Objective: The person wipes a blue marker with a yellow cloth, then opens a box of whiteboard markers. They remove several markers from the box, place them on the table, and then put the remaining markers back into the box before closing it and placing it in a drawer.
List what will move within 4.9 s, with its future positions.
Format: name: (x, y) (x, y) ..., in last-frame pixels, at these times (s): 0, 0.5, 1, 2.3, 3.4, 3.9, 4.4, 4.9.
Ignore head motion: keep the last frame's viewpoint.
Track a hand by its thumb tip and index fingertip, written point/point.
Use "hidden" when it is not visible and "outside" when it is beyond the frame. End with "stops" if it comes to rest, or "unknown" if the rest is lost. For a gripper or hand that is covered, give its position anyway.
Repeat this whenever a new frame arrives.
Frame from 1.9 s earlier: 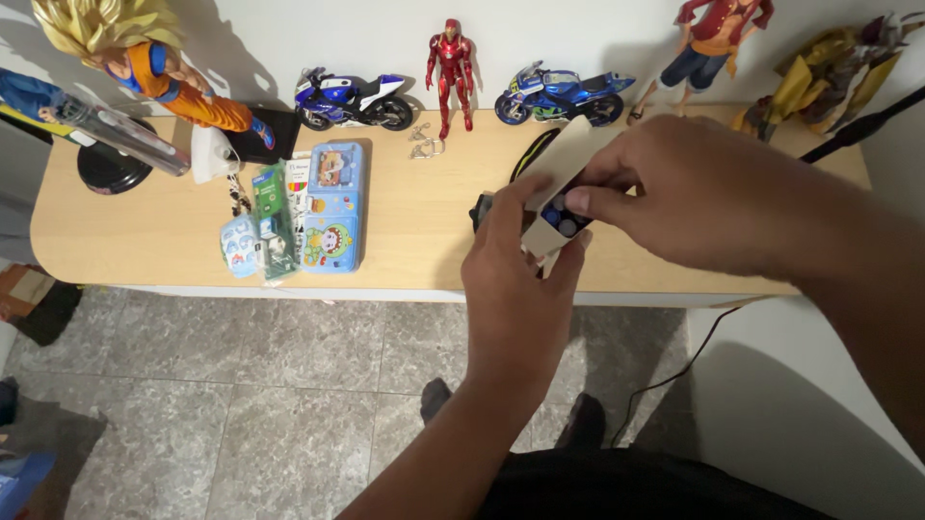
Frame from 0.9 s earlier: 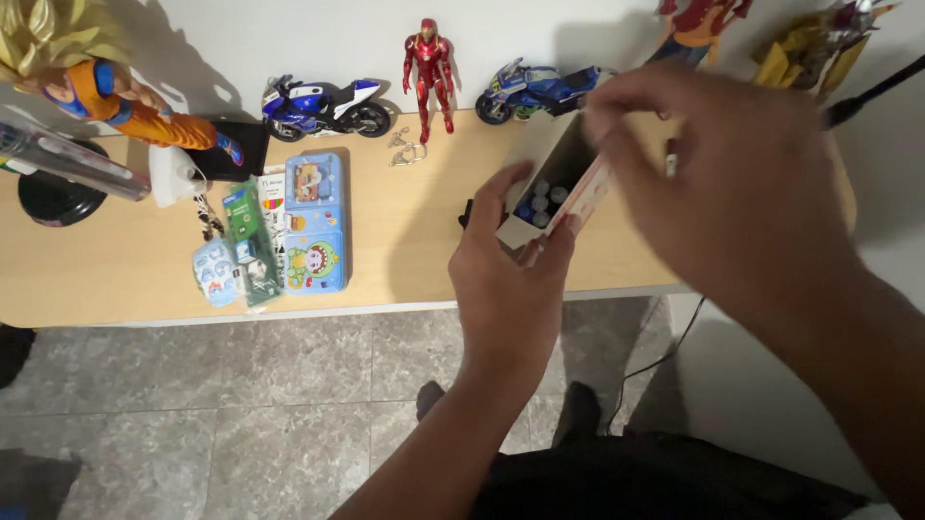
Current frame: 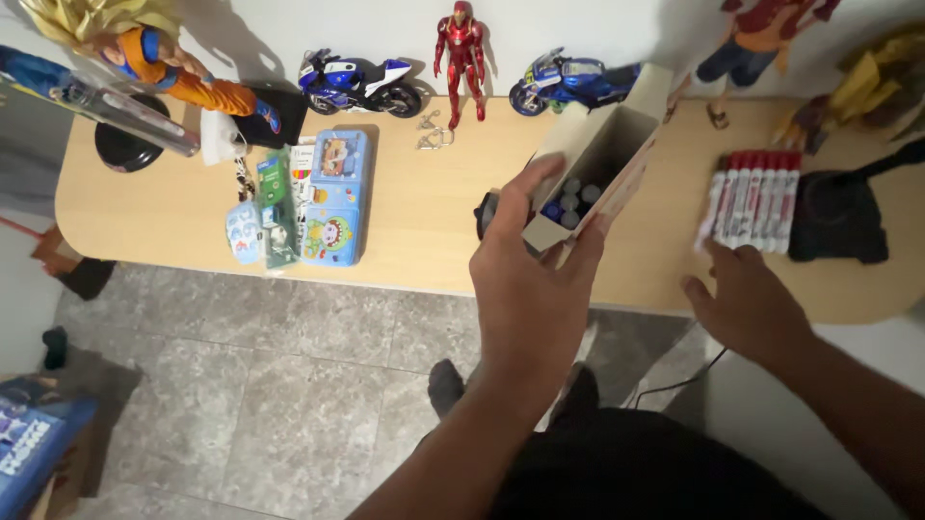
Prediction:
whiteboard marker box: (596, 170) (609, 159) (576, 127) (576, 136) (593, 170) (581, 152) (594, 152) (563, 158)
black-capped marker: (711, 204) (700, 210) (666, 135) (569, 122) (577, 135) (574, 180) (542, 201) hidden
left hand: (604, 217)/(560, 156) (616, 214)/(573, 153) (585, 170)/(539, 105) (580, 189)/(538, 115) (606, 210)/(564, 183) (611, 193)/(572, 166) (615, 200)/(578, 158) (600, 199)/(572, 165)
right hand: (687, 284)/(710, 241) (654, 258)/(668, 250) (657, 204)/(764, 109) (624, 129)/(659, 112) (594, 136)/(610, 94) (621, 141)/(608, 92) (656, 165)/(668, 152) (593, 176)/(608, 148)

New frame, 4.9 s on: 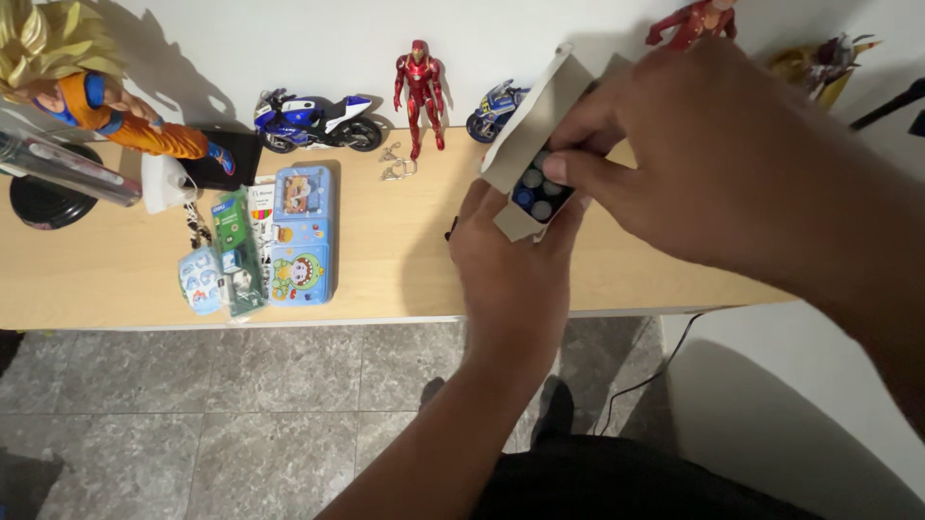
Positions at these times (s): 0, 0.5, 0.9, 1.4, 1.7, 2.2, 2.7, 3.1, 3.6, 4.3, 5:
whiteboard marker box: (546, 162) (566, 153) (576, 172) (566, 222) (564, 210) (564, 236) (593, 192) (591, 228) (576, 207) (608, 178) (587, 160)
red-capped marker: hidden hidden hidden hidden hidden hidden hidden hidden (669, 212) (660, 223) (719, 155)
left hand: (583, 195)/(554, 168) (575, 227)/(552, 184) (522, 146)/(560, 145) (525, 192)/(585, 198) (533, 189)/(569, 216) (521, 205)/(560, 203) (464, 155)/(450, 118) (595, 262)/(566, 219) (579, 230)/(551, 196) (609, 203)/(584, 173) (591, 181)/(559, 145)
right hand: (576, 175)/(583, 152) (519, 204)/(548, 185) (547, 269)/(562, 234) (547, 310)/(561, 280) (538, 295)/(580, 249) (583, 224)/(533, 160) (625, 228)/(642, 149) (615, 250)/(619, 220) (660, 274)/(674, 230) (652, 273)/(672, 252) (680, 205)/(701, 179)

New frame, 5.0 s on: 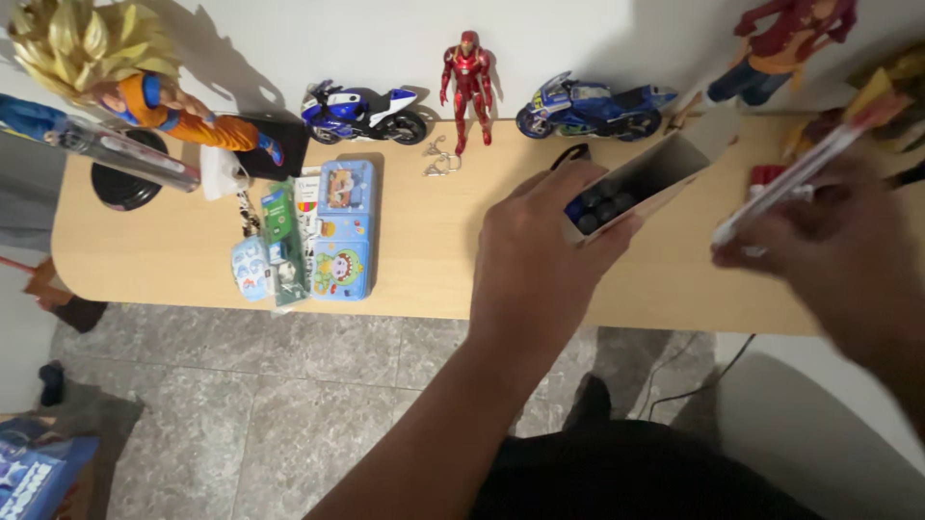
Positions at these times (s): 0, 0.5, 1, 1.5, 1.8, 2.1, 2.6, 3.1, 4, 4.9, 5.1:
whiteboard marker box: (636, 191) (654, 204) (638, 209) (625, 186) (644, 216) (655, 226) (635, 205) (639, 170) (685, 178) (652, 145) (670, 132)
red-capped marker: (802, 170) (684, 177) (667, 180) (627, 172) (627, 179) (626, 187) (625, 199) (627, 166) (676, 177) (641, 145) (663, 132)
red-capped marker: (753, 213) (753, 213) (753, 213) (753, 213) (753, 213) (753, 213) (753, 213) (753, 213) (727, 217) (700, 247) (750, 211)
left hand: (638, 216)/(605, 171) (653, 240)/(626, 204) (648, 236)/(622, 202) (641, 205)/(603, 181) (656, 245)/(624, 210) (670, 256)/(639, 207) (648, 233)/(613, 195) (652, 204)/(621, 170) (692, 210)/(664, 174) (664, 177)/(630, 138) (677, 166)/(638, 117)
right hand: (746, 227)/(776, 196) (676, 202)/(713, 166) (662, 191)/(682, 171) (673, 201)/(666, 185) (672, 217)/(704, 241) (664, 204)/(676, 227) (744, 238)/(763, 210) (730, 287)/(749, 264) (711, 287)/(720, 267) (687, 265)/(717, 194) (721, 228)/(798, 141)

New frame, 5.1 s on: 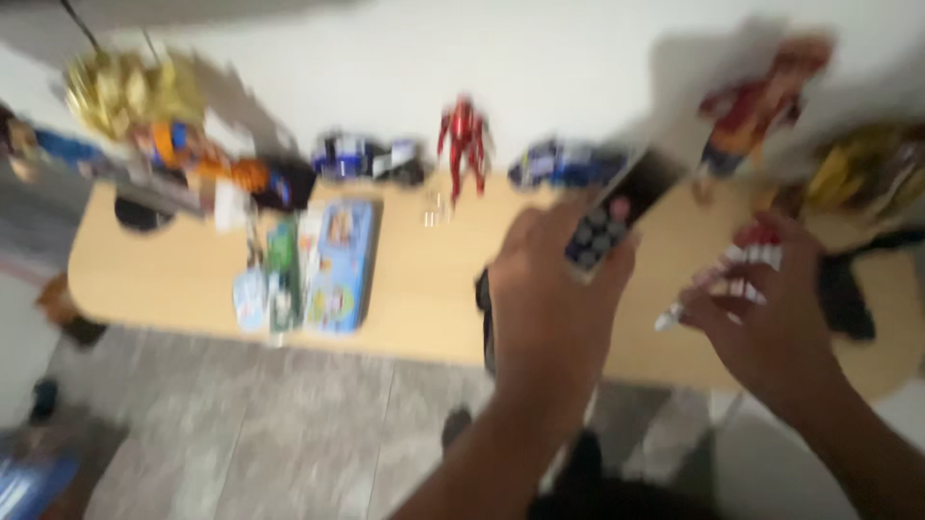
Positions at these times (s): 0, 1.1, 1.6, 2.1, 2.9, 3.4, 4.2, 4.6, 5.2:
whiteboard marker box: (622, 209) (664, 244) (639, 290) (634, 258) (698, 229) (652, 235) (600, 283) (610, 287) (644, 268)
red-capped marker: (619, 208) (674, 226) (646, 237) (623, 247) (690, 218) (643, 224) (604, 266) (618, 269) (645, 250)
red-capped marker: (708, 282) (705, 233) (661, 255) (630, 270) (714, 231) (660, 243) (606, 290) (621, 289) (638, 269)
red-capped marker: (738, 275) (738, 275) (738, 275) (738, 275) (707, 317) (831, 161) (596, 283) (614, 269) (649, 249)
left hand: (629, 240)/(594, 194) (679, 277)/(647, 213) (648, 317)/(621, 265) (637, 291)/(610, 250) (704, 258)/(670, 218) (666, 265)/(640, 223) (621, 310)/(592, 265) (634, 308)/(606, 265) (669, 293)/(637, 252)
right hand: (691, 293)/(759, 216) (699, 268)/(725, 204) (652, 285)/(665, 279) (729, 321)/(753, 285) (703, 363)/(727, 320) (802, 153)/(776, 152) (647, 269)/(653, 222) (643, 265)/(661, 260) (671, 239)/(691, 226)

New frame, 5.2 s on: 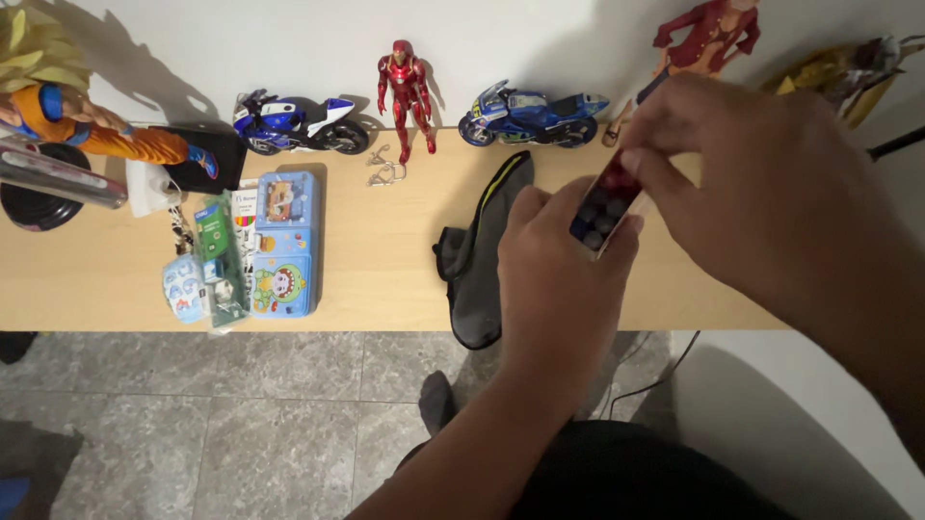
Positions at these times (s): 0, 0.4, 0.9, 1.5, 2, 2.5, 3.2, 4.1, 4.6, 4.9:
whiteboard marker box: (610, 199) (602, 194) (598, 177) (597, 173) (569, 199) (554, 224) (545, 238) (603, 212) (640, 185) (635, 174)
red-capped marker: (610, 181) (596, 181) (584, 169) (585, 165) (557, 192) (550, 209) hidden (591, 204) (630, 176) (622, 168)
red-capped marker: (608, 196) (614, 182) (602, 177) (603, 177) (575, 204) (568, 219) hidden (607, 216) (646, 186) (639, 179)
red-capped marker: (622, 168) (604, 165) (594, 152) (594, 147) (567, 172) (563, 190) hidden (605, 189) (642, 160) (636, 152)
red-capped marker: (716, 204) (716, 204) (716, 204) (655, 265) (697, 259) (625, 171) (543, 239) (636, 234) (720, 169) (701, 160)
red-capped marker: (726, 208) (726, 208) (726, 208) (726, 208) (726, 208) (726, 208) (726, 208) (726, 208) (692, 267) (696, 273)
left hand: (637, 223)/(601, 184) (625, 217)/(593, 187) (619, 203)/(579, 169) (619, 198)/(586, 158) (589, 235)/(547, 195) (576, 247)/(539, 205) (565, 251)/(537, 210) (616, 235)/(591, 208) (656, 206)/(624, 178) (646, 199)/(618, 170)
right hand: (636, 166)/(655, 150) (631, 148)/(637, 132) (689, 294)/(708, 250) (668, 312)/(691, 280) (651, 275)/(660, 262) (597, 203)/(612, 150) (569, 217)/(597, 195) (701, 270)/(730, 226) (683, 289)/(698, 255) (658, 291)/(672, 274)

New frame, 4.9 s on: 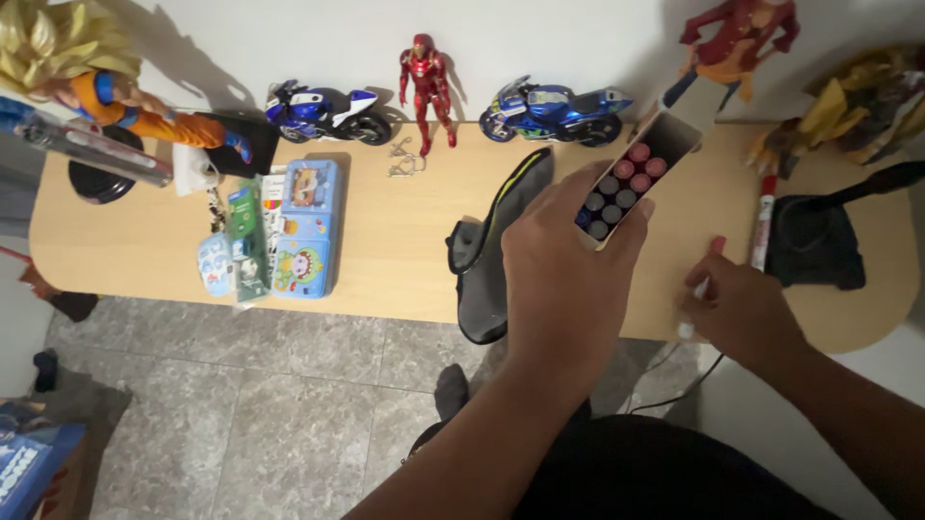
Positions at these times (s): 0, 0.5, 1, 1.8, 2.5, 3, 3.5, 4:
whiteboard marker box: (636, 176) (582, 190) (560, 222) (567, 238) (635, 212) (677, 214) (646, 209) (573, 210)
red-capped marker: (623, 169) (571, 181) (550, 209) (556, 229) (622, 205) (665, 206) (640, 198) (565, 200)
red-capped marker: (640, 182) (587, 193) (567, 223) (571, 241) (639, 217) (683, 220) (658, 213) (584, 212)
red-capped marker: (639, 153) (583, 164) (563, 193) (568, 214) (636, 190) (681, 191) (655, 183) (581, 184)
red-capped marker: (656, 168) (544, 204) (418, 284) (462, 311) (671, 234) (755, 258) (659, 264) (464, 266)
red-capped marker: (702, 285) (702, 75) (388, 265) (438, 295) (670, 213) (761, 237) (653, 239) (436, 245)
red-capped marker: (763, 222) (763, 222) (763, 222) (763, 222) (727, 275) (740, 260) (751, 118) (522, 221)
left hand: (645, 203)/(620, 172) (598, 217)/(567, 182) (570, 251)/(550, 217) (578, 266)/(559, 239) (648, 239)/(622, 207) (688, 249)/(656, 214) (662, 243)/(635, 204) (588, 242)/(562, 204)
right hand: (676, 300)/(695, 283) (767, 42)/(770, 39) (626, 161)/(629, 149) (715, 282)/(750, 244) (711, 302)/(729, 283) (712, 276)/(742, 189) (766, 93)/(784, 62) (630, 170)/(628, 124)

